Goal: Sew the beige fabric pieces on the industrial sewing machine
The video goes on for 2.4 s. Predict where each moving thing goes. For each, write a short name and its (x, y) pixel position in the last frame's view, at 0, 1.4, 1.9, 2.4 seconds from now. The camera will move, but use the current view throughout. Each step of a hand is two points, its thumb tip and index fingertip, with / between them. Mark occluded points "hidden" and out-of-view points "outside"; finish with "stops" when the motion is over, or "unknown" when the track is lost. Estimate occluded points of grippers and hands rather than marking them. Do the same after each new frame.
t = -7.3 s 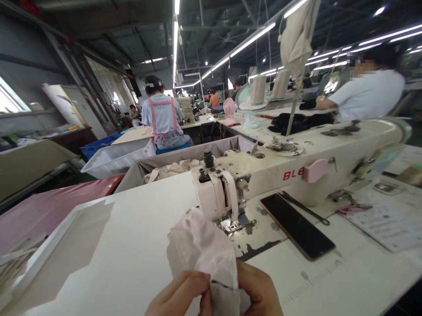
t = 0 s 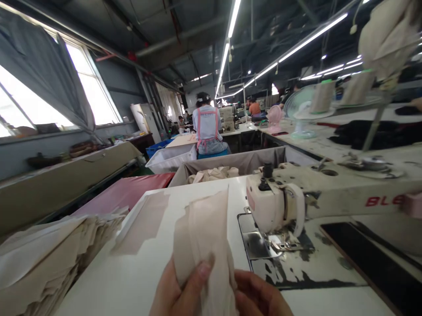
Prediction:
beige fabric piece: (206, 250) (240, 254) (238, 255) (230, 262)

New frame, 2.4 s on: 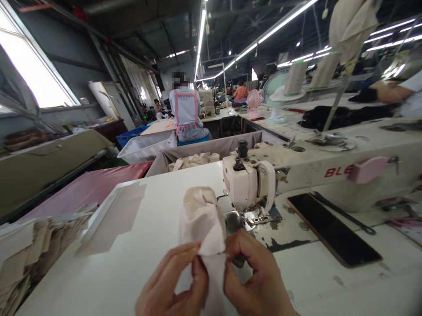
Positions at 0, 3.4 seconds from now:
beige fabric piece: (206, 246) (221, 260)
left hand: (195, 259)/(200, 255) (239, 231)/(238, 235)

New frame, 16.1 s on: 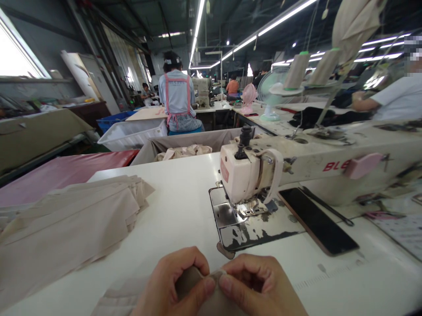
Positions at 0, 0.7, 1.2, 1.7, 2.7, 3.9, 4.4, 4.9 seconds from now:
beige fabric panel: (198, 297) (209, 243) (215, 235) (210, 233) (196, 240) (208, 239) (193, 240) (190, 224)
right hand: (218, 280)/(214, 286) (245, 227)/(237, 228) (244, 222)/(237, 223) (249, 219)/(238, 223) (250, 242)/(243, 242) (278, 267)/(259, 252) (254, 250)/(250, 256) (251, 232)/(239, 228)

